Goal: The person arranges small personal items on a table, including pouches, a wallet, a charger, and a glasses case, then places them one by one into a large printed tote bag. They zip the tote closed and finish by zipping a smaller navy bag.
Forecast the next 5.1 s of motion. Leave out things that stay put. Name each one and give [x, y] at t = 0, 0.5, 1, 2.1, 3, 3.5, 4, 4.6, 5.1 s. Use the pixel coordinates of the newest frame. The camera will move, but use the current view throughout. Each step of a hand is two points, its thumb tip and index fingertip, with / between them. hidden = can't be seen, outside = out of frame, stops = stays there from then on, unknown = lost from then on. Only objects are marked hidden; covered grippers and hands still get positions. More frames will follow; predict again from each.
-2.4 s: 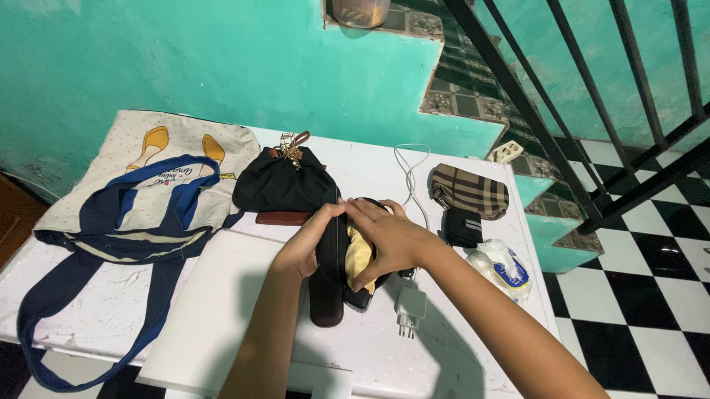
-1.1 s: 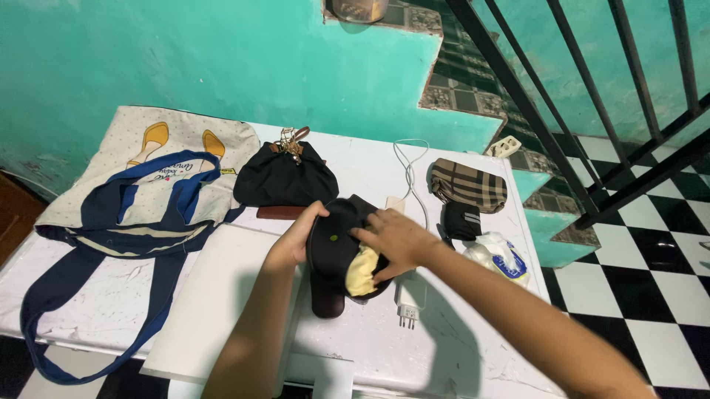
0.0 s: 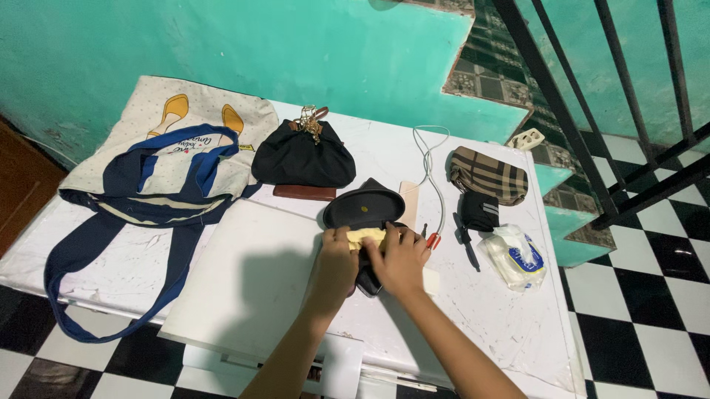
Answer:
black oval glasses case: [364, 224] [369, 234] [366, 232] [365, 238] [392, 239] [373, 222] [394, 217] [400, 222] [401, 220]
yellow cleaning cloth: [364, 237] [368, 245] [367, 244] [387, 258] hidden hidden hidden hidden hidden
left hand: [357, 246]/[347, 226] [366, 274]/[357, 252] [362, 275]/[356, 265] [365, 263]/[371, 250] [396, 257]/[370, 209] [363, 230]/[346, 209] [344, 221]/[352, 212] [362, 223]/[361, 216] [386, 249]/[378, 246]
right hand: [364, 242]/[390, 224] [385, 273]/[392, 239] [388, 271]/[394, 250] [389, 278]/[384, 224] [405, 258]/[415, 249] [392, 231]/[407, 207] [396, 227]/[413, 197] [422, 211]/[410, 218] [425, 204]/[410, 212]

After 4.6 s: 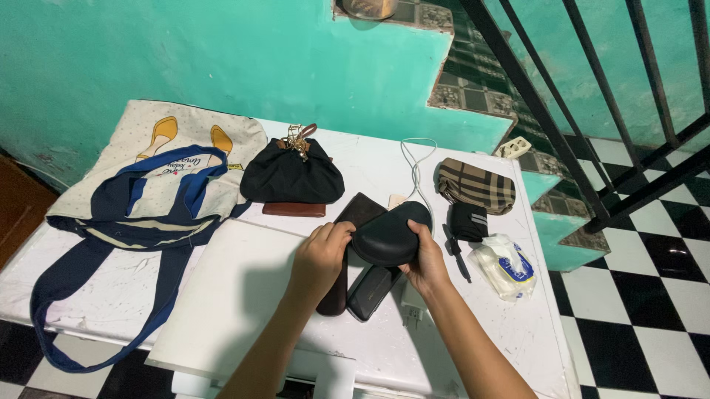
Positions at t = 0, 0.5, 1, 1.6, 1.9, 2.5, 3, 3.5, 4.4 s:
black oval glasses case: [390, 234] [391, 232] [365, 222] [386, 232] [395, 228] [378, 215] [350, 221] [311, 228] [298, 248]
black rectangular case: [373, 290] [373, 290] [373, 290] [373, 290] [373, 290] [373, 290] [373, 290] [373, 290] [374, 276]
left hand: [351, 236]/[349, 230] [375, 262]/[366, 259] [334, 228]/[325, 227] [365, 257]/[357, 258] [382, 273]/[377, 276] [340, 240]/[330, 241] [316, 232]/[300, 216] [322, 237]/[312, 217] [399, 263]/[393, 244]
right hand: [411, 222]/[401, 229] [414, 215]/[400, 223] [389, 229]/[383, 235] [397, 219]/[382, 227] [414, 216]/[394, 217] [388, 208]/[373, 214] [349, 214]/[379, 216] [332, 245]/[337, 225] [411, 272]/[421, 257]

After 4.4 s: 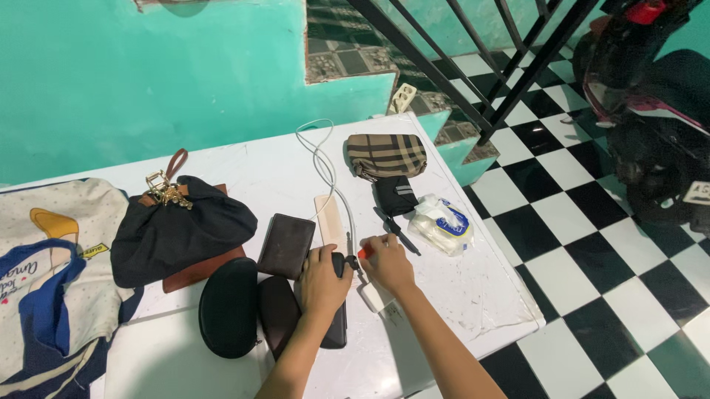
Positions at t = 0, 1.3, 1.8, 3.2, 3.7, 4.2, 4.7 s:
brown plaid pouch: [386, 155] [386, 153] [380, 174] [373, 206] [363, 221] [328, 201] [328, 196]
black rectangular case: [333, 301] [357, 278] stops
key with red tag: [358, 257] [378, 259] [378, 259] [378, 259] [378, 259] [378, 259] [372, 257]
left hand: [350, 264]/[334, 247] [348, 242]/[349, 234] [367, 238]/[345, 220] [361, 239]/[353, 232] [359, 256]/[359, 247] [327, 231]/[303, 233] [346, 217]/[318, 224]
right hand: [363, 265]/[366, 244] [406, 169]/[406, 163] [410, 150]/[404, 145] [375, 212]/[380, 207] [397, 180]/[404, 178] [389, 184]/[396, 176] [375, 260]/[372, 241]

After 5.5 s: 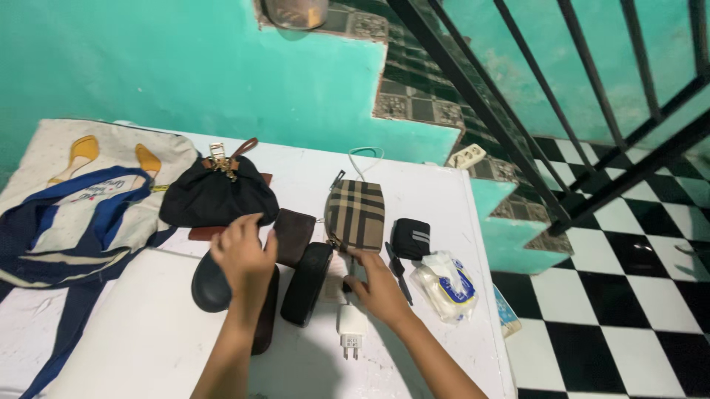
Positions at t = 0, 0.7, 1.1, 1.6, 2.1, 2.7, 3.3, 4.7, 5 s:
black oval glasses case: [213, 282] [249, 265] [268, 263] [299, 259] [268, 265] stops
gold hair claw clip: [222, 162] [222, 162] [222, 162] [222, 162] [222, 162] [213, 150] [313, 178] [345, 251] [345, 251]
white flat document case: [144, 330] [144, 330] [144, 330] [144, 330] [144, 330] [106, 303] [88, 297] stops
long dark brown glasses case: [265, 313] [269, 319] [293, 314] [333, 298] [300, 300] stops
dark brown wallet: [291, 236] [291, 236] [308, 234] [334, 226] stops
black rectangular case: [306, 284] [325, 263] [335, 265] [371, 265] [368, 274] stops
key with red tag: [349, 284] [371, 287] stops
left hand: [272, 233]/[258, 215] [263, 279]/[230, 250] [286, 278]/[251, 249] [323, 273]/[283, 247] [210, 271]/[194, 254] [198, 263]/[182, 250] [198, 251]/[177, 238] [175, 225]/[168, 209] [189, 272]/[193, 256]
right hand: [347, 281]/[350, 251] [259, 343]/[271, 278] [290, 333]/[290, 277] [343, 311]/[340, 270] [273, 252]/[276, 218] [212, 154]/[228, 151] [323, 172]/[332, 169] [260, 194]/[294, 180] [256, 191]/[276, 189]

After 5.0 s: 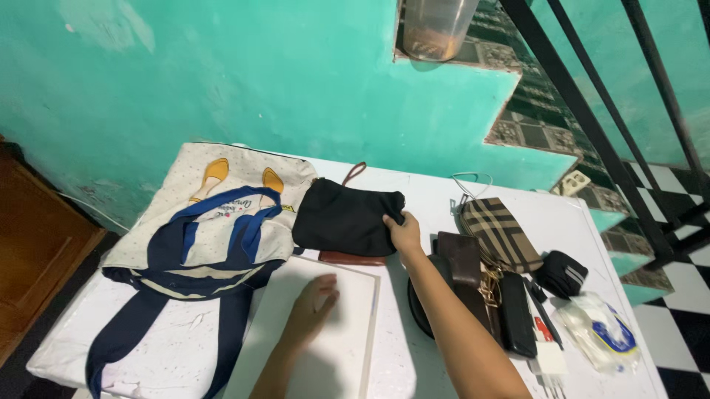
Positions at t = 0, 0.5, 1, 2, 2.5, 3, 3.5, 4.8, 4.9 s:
black fabric pouch: [347, 218] [429, 242] [484, 272] [501, 274] stops
brown leather wristlet pouch: [352, 258] [352, 258] [352, 258] [352, 258] [352, 258] [352, 258] [360, 215] [214, 308] [225, 267]
printed tote bag with navy handles: [213, 219] [213, 219] [213, 219] [213, 219] [213, 219] [213, 219] [216, 217] [198, 204] [190, 203]
white flat document case: [311, 332] [311, 332] [311, 332] [361, 336] [357, 339] [338, 339] stops
left hand: [336, 296]/[332, 278] [406, 239]/[411, 229] [448, 254]/[446, 243] [327, 297]/[302, 291] [352, 307]/[347, 280] [305, 304]/[304, 281] [203, 269]/[203, 238] [187, 169]/[193, 165] [184, 169]/[189, 164]
right hand: [383, 214]/[395, 212] [440, 298]/[457, 278] [514, 314]/[510, 320] [384, 297]/[427, 270] [372, 312]/[405, 289] [329, 295]/[345, 264] [338, 240]/[374, 221] [212, 289]/[227, 280] [222, 262]/[240, 257]

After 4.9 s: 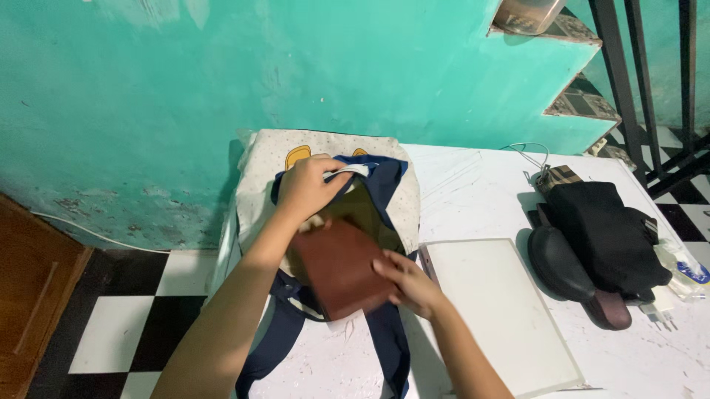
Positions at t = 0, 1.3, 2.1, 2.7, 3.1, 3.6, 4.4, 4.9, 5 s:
black fabric pouch: [605, 235] [605, 235] [600, 221] [592, 216] [563, 216] [386, 316] hidden hidden hidden
printed tote bag with navy handles: [327, 208] [351, 210] [340, 216] [340, 216] [340, 216] [341, 210] [348, 205] [350, 201] [344, 204]
left hand: [352, 173]/[348, 167] [377, 228]/[378, 210] [367, 261]/[367, 228] [363, 271]/[360, 235] [366, 266]/[359, 230] [364, 189]/[356, 194] [410, 203]/[423, 187] [377, 227]/[390, 199] [370, 231]/[379, 205]
right hand: [378, 265]/[380, 256] [383, 200]/[384, 194] [602, 250]/[661, 259] [641, 231]/[626, 219] [637, 243]/[587, 222] [453, 298]/[424, 300] [381, 212]/[370, 203] [396, 209]/[382, 204] [385, 222]/[378, 219]

